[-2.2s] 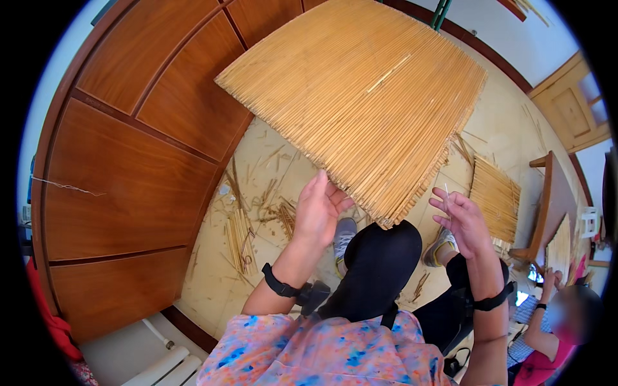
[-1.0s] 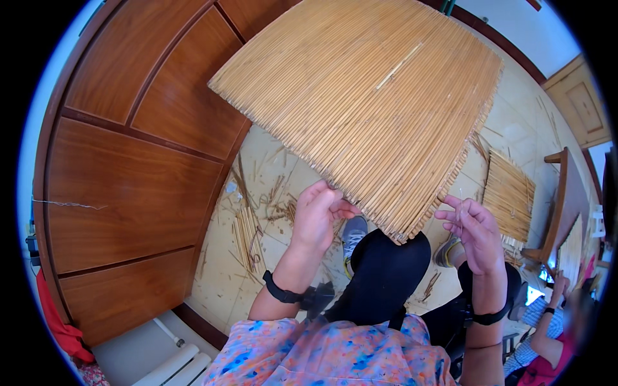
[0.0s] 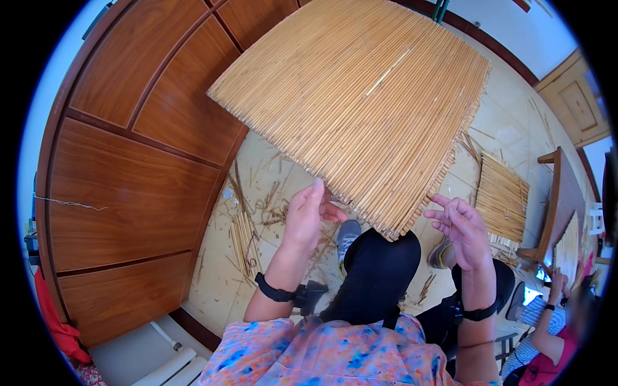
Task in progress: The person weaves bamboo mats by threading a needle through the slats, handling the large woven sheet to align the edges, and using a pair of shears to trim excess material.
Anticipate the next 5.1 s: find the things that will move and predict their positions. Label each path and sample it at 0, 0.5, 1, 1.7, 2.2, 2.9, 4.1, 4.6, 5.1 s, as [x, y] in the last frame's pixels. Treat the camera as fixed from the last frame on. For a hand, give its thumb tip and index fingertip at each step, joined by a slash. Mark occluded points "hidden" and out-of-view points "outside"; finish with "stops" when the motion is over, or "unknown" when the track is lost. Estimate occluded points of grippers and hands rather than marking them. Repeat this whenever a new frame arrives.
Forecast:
large woven bamboo mat: [359, 104] [358, 105] [363, 104] [357, 96] [356, 95] [363, 90] [322, 56] [324, 47] [329, 53]
long metal needle: hidden hidden hidden [445, 204] [448, 204] [438, 201] [459, 211] [487, 208] [494, 212]
left hand: [320, 180]/[337, 189] [343, 189]/[354, 200] [349, 194]/[354, 203] [300, 153]/[313, 153] [269, 132]/[285, 131] [246, 115]/[256, 115] [273, 205]/[269, 178] [262, 219]/[257, 182] [271, 218]/[268, 188]
right hand: [451, 203]/[445, 214] [448, 204]/[442, 213] [447, 205]/[439, 213] [444, 209]/[443, 216] [449, 205]/[448, 212] [440, 203]/[439, 206] [458, 213]/[451, 218] [483, 211]/[477, 215] [493, 210]/[491, 212]

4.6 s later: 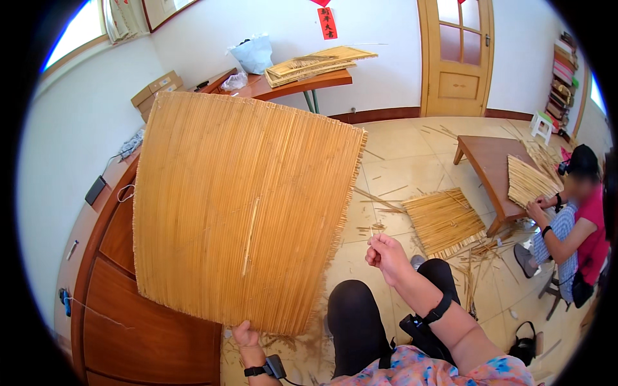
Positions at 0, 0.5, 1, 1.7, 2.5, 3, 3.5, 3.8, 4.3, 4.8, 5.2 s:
large woven bamboo mat: [241, 207] [245, 210] [246, 207] [251, 207] [268, 214] [271, 233] [277, 230] [278, 229] [279, 226] [279, 225] [269, 224]
long metal needle: [372, 236] [382, 235] hidden hidden hidden hidden hidden hidden [364, 251] [356, 258] hidden
left hand: [248, 323]/[237, 302] [255, 322]/[246, 305] [266, 314]/[255, 297] [272, 312]/[265, 293] [279, 306]/[274, 290] [290, 286]/[285, 273] [312, 269]/[307, 262] [283, 282]/[295, 274] [270, 282]/[272, 275] [265, 282]/[263, 277] [247, 293]/[242, 282]
right hand: [370, 240]/[368, 245] [381, 234]/[379, 236] [353, 253]/[352, 258] [355, 244]/[355, 249] [382, 230]/[381, 230] [381, 237]/[380, 241] [388, 242]/[384, 244] [376, 253]/[375, 252] [363, 257]/[361, 260] [357, 263]/[353, 266] [358, 259]/[355, 260]

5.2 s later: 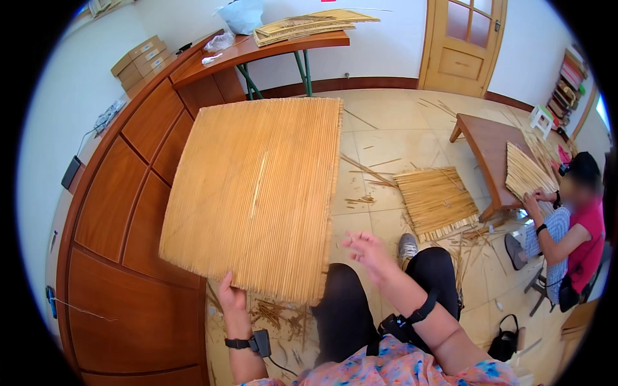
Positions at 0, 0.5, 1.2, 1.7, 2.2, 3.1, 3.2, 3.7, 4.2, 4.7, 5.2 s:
large woven bamboo mat: [253, 195] [287, 205] [292, 215] [288, 216] [283, 208] [275, 194] [277, 194] [285, 194] [286, 196] [282, 196] [275, 201]
long metal needle: hidden hidden [390, 191] [380, 214] [376, 241] [358, 255] [356, 257] [343, 266] [343, 271] [348, 272] [349, 275]
left hand: [230, 273]/[224, 260] [216, 295]/[213, 271] [207, 252]/[216, 244] [276, 303]/[283, 289] [241, 279]/[241, 270] [226, 255]/[235, 247] [238, 253]/[246, 246] [233, 251]/[240, 243] [305, 252]/[303, 250] [306, 249]/[306, 248] [284, 253]/[305, 247]
right hand: [351, 239]/[347, 241] [413, 179]/[407, 181] [389, 193]/[383, 188] [378, 215]/[372, 210] [378, 248]/[376, 252] [367, 249]/[364, 255] [363, 255]/[360, 262] [350, 273]/[349, 276] [350, 277]/[351, 279] [357, 278]/[357, 277] [357, 279]/[357, 280]

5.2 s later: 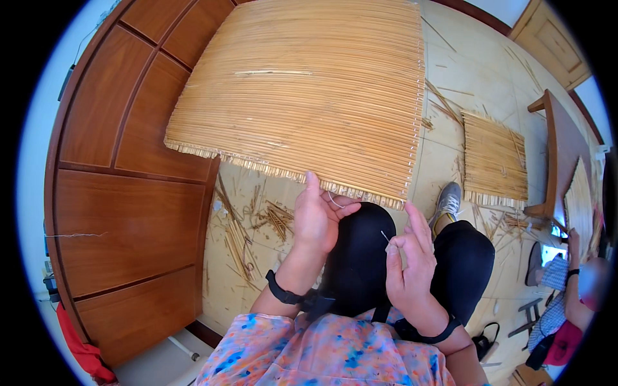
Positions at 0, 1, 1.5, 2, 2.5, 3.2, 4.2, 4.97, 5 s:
large woven bamboo mat: [309, 95] [299, 95] [299, 95] [313, 90] [312, 90] [311, 90] [306, 88] [294, 92] [294, 92]
long metal needle: [385, 236] [386, 231] [385, 233] [376, 230] [394, 229] [372, 232] [386, 226] [394, 226] [394, 226]
left hand: [307, 172]/[337, 169] [316, 172]/[338, 181] [329, 173]/[339, 189] [335, 175]/[336, 178] [329, 175]/[325, 176] [328, 172]/[327, 174] [328, 172]/[333, 170] [292, 172]/[329, 171] [292, 172]/[329, 171]
right hand: [394, 246]/[393, 247] [391, 241]/[393, 239] [392, 241]/[394, 241] [385, 239]/[386, 240] [395, 233]/[393, 234] [383, 242]/[385, 240] [392, 235]/[392, 234] [397, 230]/[395, 236] [397, 230]/[395, 236]

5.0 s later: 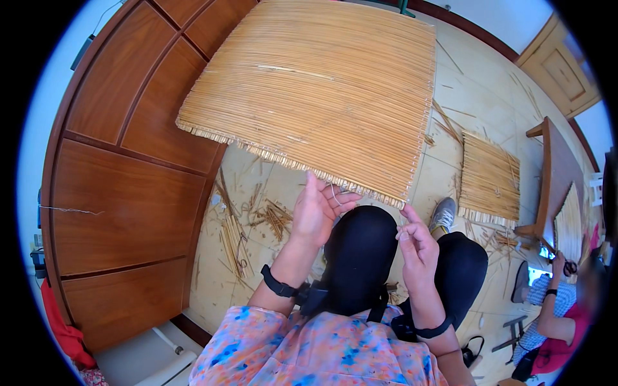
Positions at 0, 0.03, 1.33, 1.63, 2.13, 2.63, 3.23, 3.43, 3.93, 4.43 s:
large woven bamboo mat: [319, 95] [318, 95] [309, 91] [310, 86] [336, 63] [588, 112] [564, 208] [514, 220] [497, 219] [481, 212]
long metal needle: [398, 230] [398, 230] hidden [413, 215] hidden hidden hidden hidden hidden [422, 302]
left hand: [306, 170]/[340, 173] [306, 170]/[340, 173] [257, 200]/[236, 180] [280, 166]/[274, 130] [294, 122]/[306, 102] unknown
right hand: [401, 233]/[398, 239] [401, 233]/[398, 239] [410, 230]/[404, 232] [412, 223]/[404, 225] [430, 233]/[422, 236] [470, 292]/[460, 292] [476, 334]/[475, 331] [452, 318]/[449, 317] [439, 305]/[435, 302] [422, 307]/[418, 309]

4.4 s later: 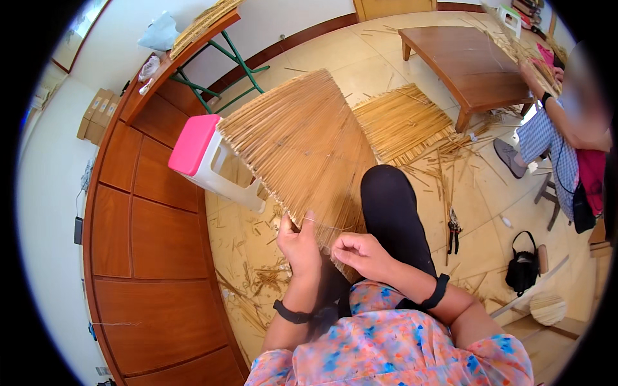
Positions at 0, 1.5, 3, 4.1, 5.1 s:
long metal needle: [331, 250] [371, 223] hidden [299, 258] [286, 261]
small thread snips: [303, 317] [303, 317] [303, 317] [301, 314] [212, 294]
left hand: [310, 213]/[304, 206] [312, 252]/[316, 250] [291, 288]/[286, 286] [312, 314]/[312, 315] [279, 270]/[278, 264]
right hand: [335, 253]/[336, 258] [374, 235]/[369, 235] [322, 276]/[332, 261] [302, 264]/[307, 266] [309, 267]/[306, 270]

